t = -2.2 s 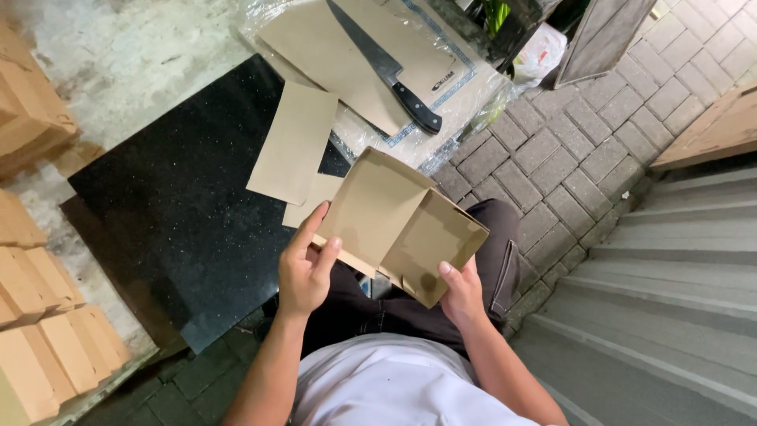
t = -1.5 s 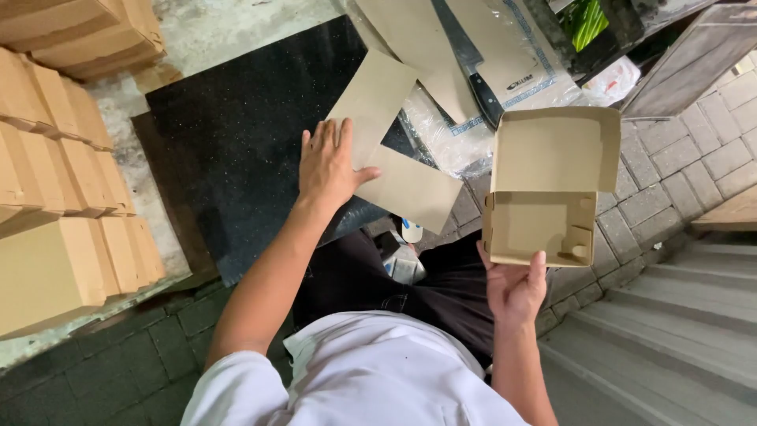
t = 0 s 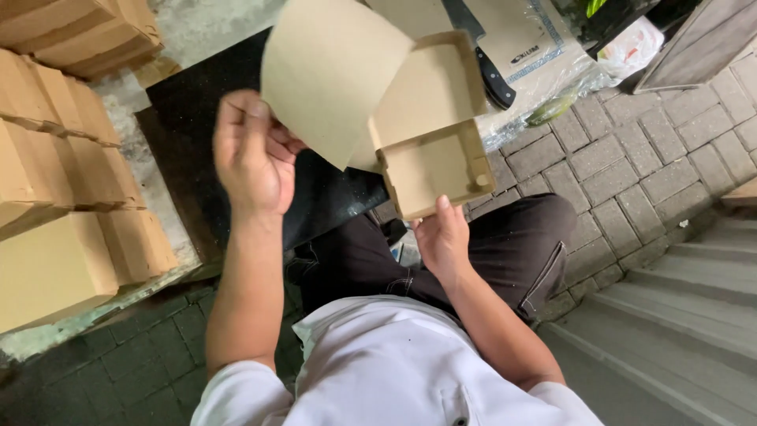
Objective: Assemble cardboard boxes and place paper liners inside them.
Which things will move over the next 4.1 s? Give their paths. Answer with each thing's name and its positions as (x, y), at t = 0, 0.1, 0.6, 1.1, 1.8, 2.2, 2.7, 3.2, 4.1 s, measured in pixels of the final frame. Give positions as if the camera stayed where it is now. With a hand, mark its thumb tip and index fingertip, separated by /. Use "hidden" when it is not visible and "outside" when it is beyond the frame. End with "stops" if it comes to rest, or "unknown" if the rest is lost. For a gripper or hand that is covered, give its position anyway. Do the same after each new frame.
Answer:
brown cardboard clamshell box: (428, 133) (414, 143) (387, 130) (388, 126) (397, 137) (397, 136) (398, 126) (394, 124) (393, 120)
tan paper liner sheet: (331, 77) (373, 89) (411, 162) (412, 160) (408, 173) (407, 172) (404, 164) (383, 163) (402, 160)
left hand: (260, 113)/(263, 111) (298, 131)/(300, 134) (337, 163)/(338, 164) (403, 240)/(394, 202) (395, 221)/(383, 202) (383, 224)/(381, 204) (384, 190)/(369, 197) (364, 181)/(357, 187) (374, 158)/(354, 130)
right hand: (445, 198)/(446, 177) (430, 198)/(431, 178) (413, 225)/(413, 199) (456, 203)/(465, 169) (425, 208)/(448, 185) (459, 200)/(453, 179) (448, 189)/(445, 184) (447, 194)/(441, 165) (460, 172)/(462, 156)

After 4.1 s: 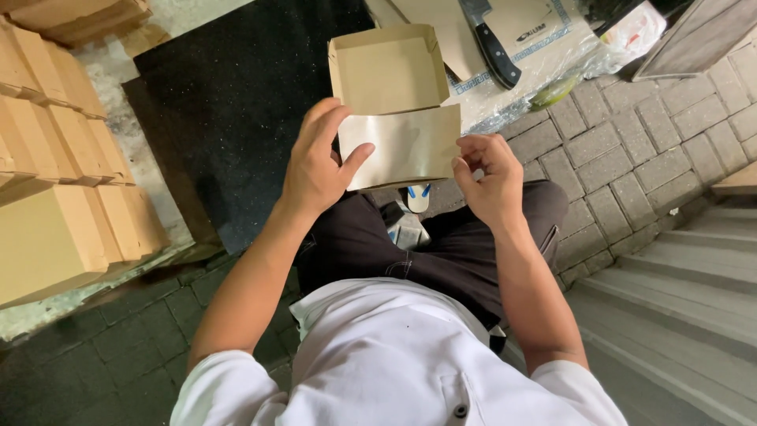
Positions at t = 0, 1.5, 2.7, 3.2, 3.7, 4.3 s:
brown cardboard clamshell box: (392, 104) (396, 123) (413, 174) (409, 172) (408, 165) (395, 170)
tan paper liner sheet: (400, 146) (403, 165) hidden hidden hidden hidden
left hand: (371, 143)/(350, 114) (331, 92)/(314, 84) (398, 222)/(388, 197) (393, 221)/(388, 198) (396, 215)/(390, 187) (414, 203)/(428, 186)
right hand: (459, 159)/(462, 142) (443, 216)/(479, 177) (444, 206)/(452, 192) (441, 202)/(447, 192) (458, 197)/(455, 192) (428, 214)/(437, 214)

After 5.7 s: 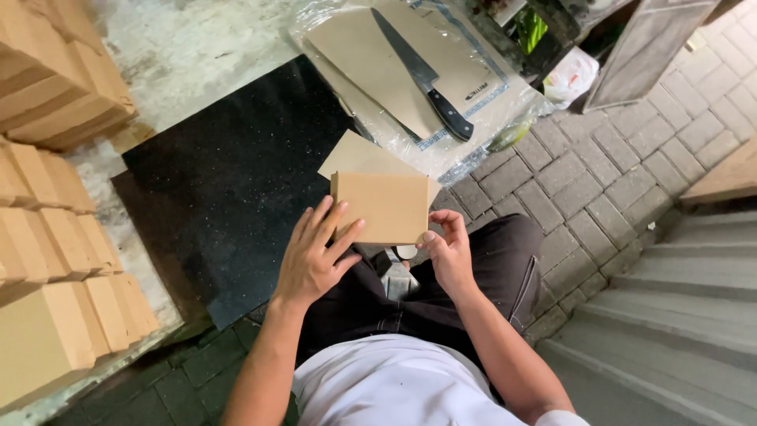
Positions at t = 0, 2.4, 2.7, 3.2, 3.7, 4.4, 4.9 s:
left hand: (361, 252)/(367, 222) outside (328, 189)/(317, 146) (323, 320)/(313, 269) (345, 314)/(333, 267) (70, 316)/outside (49, 328)/outside
right hand: (428, 232)/(437, 216) (483, 354)/(501, 335) (479, 302)/(474, 280) (518, 307)/(497, 292) (519, 300)/(503, 290) (444, 307)/(435, 296) (448, 309)/(441, 298)

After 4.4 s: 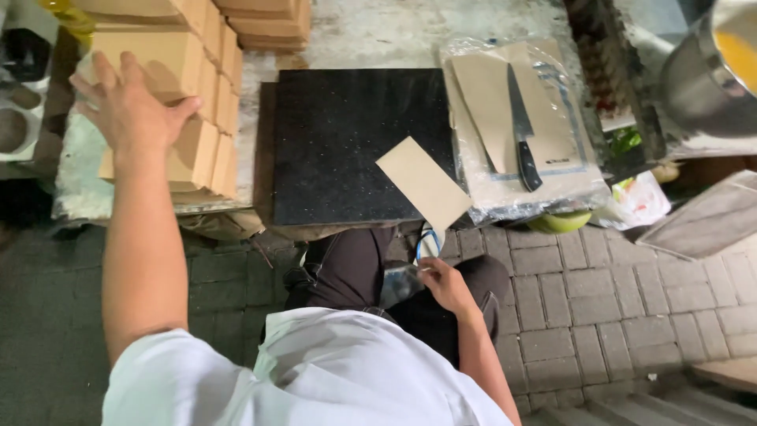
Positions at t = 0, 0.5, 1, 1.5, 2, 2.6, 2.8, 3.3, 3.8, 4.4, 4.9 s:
brown cardboard clamshell box: (144, 66) (157, 58) (466, 211) (469, 226) (472, 207) (445, 209) (463, 206) (449, 191) (562, 167) (487, 158) (480, 138)
tan paper liner sheet: (423, 183) (423, 183) (423, 183) (423, 183) (423, 183) (423, 183) (423, 183) (423, 183) (454, 175) (431, 153) (472, 190)
left hand: (197, 99)/(128, 55) (178, 102)/(151, 75) (447, 233)/(445, 222) (479, 259)/(485, 238) (479, 233)/(490, 210) (429, 136)/(416, 121) (413, 131)/(412, 109) (419, 164)/(401, 133) (440, 225)/(451, 205) (389, 145)/(397, 143) (472, 165)/(492, 158)
right hand: (421, 273)/(418, 265) (424, 274)/(422, 268) (441, 297)/(477, 242) (480, 297)/(475, 261) (482, 274)/(495, 241) (473, 286)/(466, 253) (488, 276)/(483, 246) (473, 268)/(466, 244) (551, 253)/(561, 234) (500, 226)/(505, 210) (513, 223)/(518, 206)

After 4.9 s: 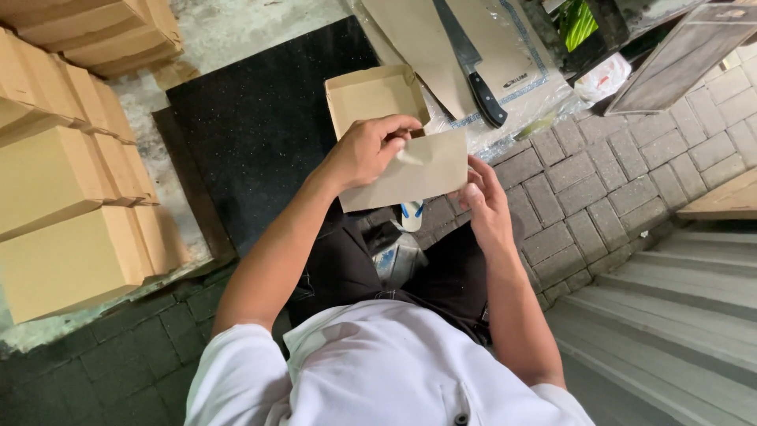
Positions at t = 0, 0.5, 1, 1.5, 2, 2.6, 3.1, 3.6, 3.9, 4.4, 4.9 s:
brown cardboard clamshell box: (381, 118) (381, 118) (381, 118) (381, 118) (381, 118) (381, 118) (381, 118) (381, 118) (381, 118) (381, 118) (377, 138)
tan paper liner sheet: (408, 172) (514, 98) (479, 130) (477, 165) (521, 149) (481, 148) (450, 162) (397, 147) (403, 155) (393, 163) (382, 174)
left hand: (399, 140)/(417, 124) (435, 198)/(427, 167) (456, 167)/(444, 182) (356, 115)/(359, 129) (428, 233)/(404, 222) (429, 174)/(424, 173) (395, 185)/(391, 188) (366, 183)/(357, 186) (354, 181)/(345, 177) (378, 217)/(367, 191) (364, 214)/(352, 197)
right hand: (466, 183)/(466, 158) (502, 161)/(509, 157) (459, 192)/(469, 185) (469, 214)/(478, 205) (500, 202)/(510, 190) (459, 210)/(462, 185) (568, 178)/(564, 183) (475, 180)/(472, 170) (451, 170)/(456, 169) (431, 178)/(448, 160) (415, 182)/(420, 179)

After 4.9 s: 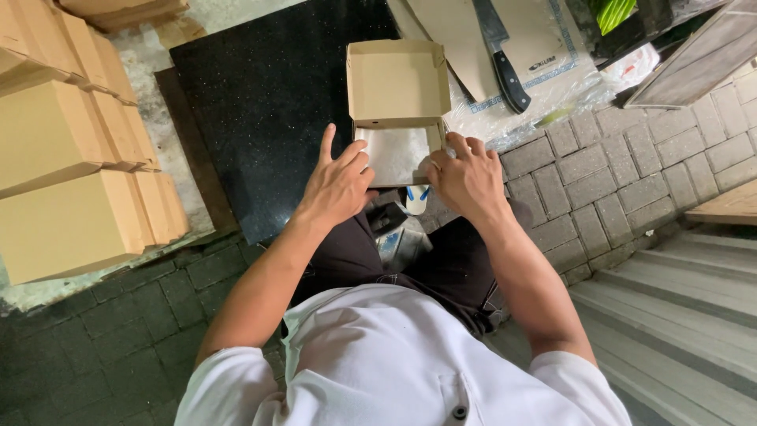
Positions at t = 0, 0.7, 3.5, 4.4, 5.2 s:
black-handled kitchen knife: (496, 40) (496, 40) (496, 40) (496, 40) (503, 57)
left hand: (375, 196)/(363, 178) (356, 84)/(343, 67) (314, 185)/(314, 180) (109, 142)/(55, 143) (460, 111)/(475, 73)
right hand: (431, 166)/(436, 163) (422, 201)/(474, 152) unknown

